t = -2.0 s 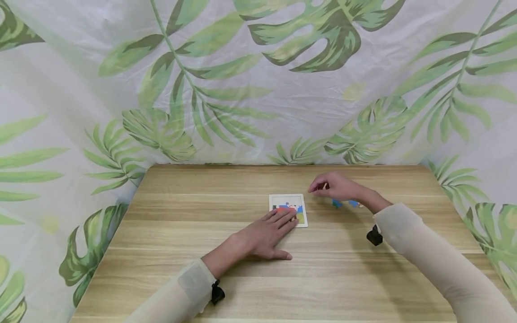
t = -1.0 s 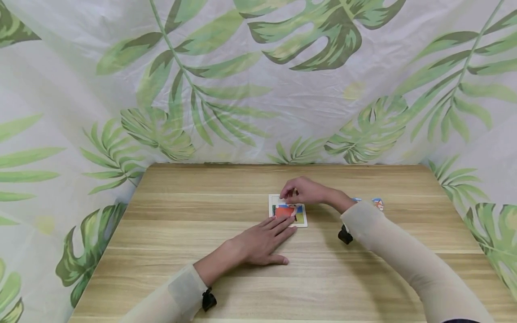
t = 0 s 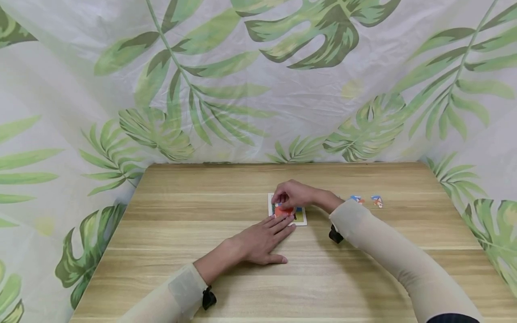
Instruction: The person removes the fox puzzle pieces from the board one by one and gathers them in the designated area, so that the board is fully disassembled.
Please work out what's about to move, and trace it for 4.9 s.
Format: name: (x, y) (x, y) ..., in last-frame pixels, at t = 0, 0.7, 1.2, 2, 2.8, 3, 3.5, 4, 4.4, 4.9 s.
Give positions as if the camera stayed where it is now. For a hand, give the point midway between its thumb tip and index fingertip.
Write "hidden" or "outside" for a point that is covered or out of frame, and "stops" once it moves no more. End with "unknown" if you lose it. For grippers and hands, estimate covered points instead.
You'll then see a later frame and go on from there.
red and dark green puzzle piece: (277, 210) (278, 210) (277, 209) (278, 206) (288, 204) (295, 205) (310, 208) (326, 212) (334, 215) (339, 218)
right hand: (267, 205) (267, 205) (266, 205) (267, 202) (276, 198) (282, 198) (298, 202) (314, 207) (322, 210) (327, 213)

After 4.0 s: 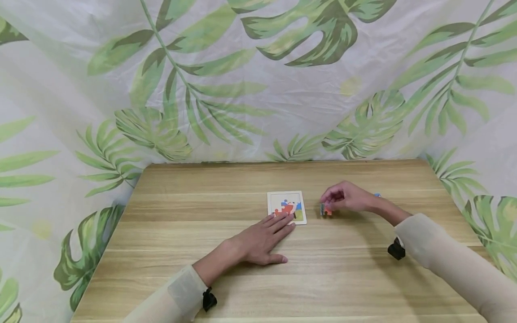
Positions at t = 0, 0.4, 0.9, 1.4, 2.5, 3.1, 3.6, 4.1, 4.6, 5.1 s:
red and dark green puzzle piece: (326, 211) (334, 214) (339, 216) stops
right hand: (314, 205) (322, 209) (326, 212) (328, 213) (321, 210) (300, 204) (289, 201) (282, 200) (278, 203) (278, 204)

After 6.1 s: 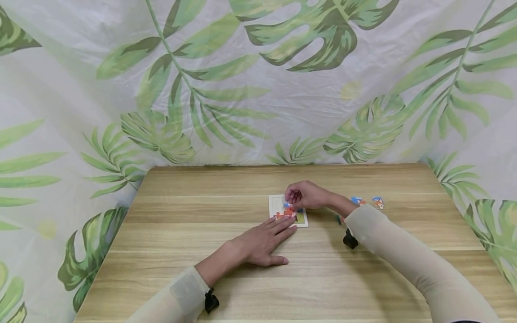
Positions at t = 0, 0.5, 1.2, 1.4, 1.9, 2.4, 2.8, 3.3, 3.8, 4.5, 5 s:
red and blue puzzle piece: (289, 209) (289, 204) (307, 202) (315, 202) (336, 205) (353, 210) (360, 216) (362, 219) stops
right hand: (280, 205) (280, 199) (297, 196) (305, 196) (325, 198) (342, 203) (350, 209) (350, 212) (349, 213) (347, 211) (328, 208)

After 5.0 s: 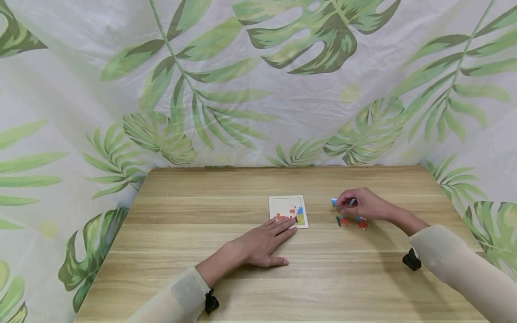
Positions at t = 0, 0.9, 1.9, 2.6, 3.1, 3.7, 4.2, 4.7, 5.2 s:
white and blue fox-face puzzle piece: (297, 212) (297, 212) (298, 211) (298, 211) (298, 210) (297, 210) (297, 208) (304, 206) (320, 207)
right hand: (329, 209) (301, 206) (287, 210) (285, 210) (286, 210) (286, 209) (287, 205) (294, 203) (309, 204)

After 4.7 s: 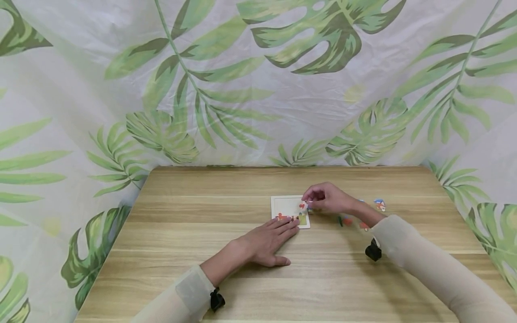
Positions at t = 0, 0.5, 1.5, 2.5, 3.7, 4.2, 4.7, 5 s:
white and blue fox-face puzzle piece: (306, 206) (322, 208) (358, 211) (382, 219) (385, 220) stops
right hand: (296, 203) (311, 204) (346, 207) (369, 214) (375, 217) (354, 205) (318, 201) (303, 202)

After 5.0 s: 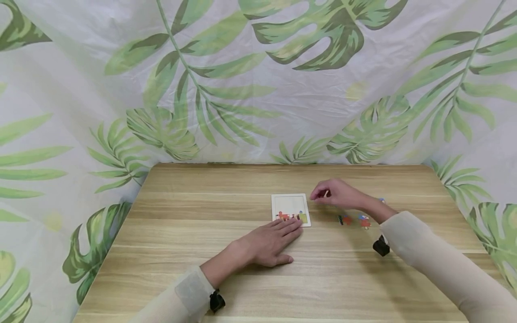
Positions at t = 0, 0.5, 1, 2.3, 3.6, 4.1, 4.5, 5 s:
yellow and red puzzle piece: (281, 216) (281, 216) (281, 217) (282, 216) (306, 211) (329, 220) (342, 228) (349, 235)
right hand: (303, 200) (283, 205) (274, 211) (273, 212) (299, 204) (319, 213) (332, 222) (339, 228)

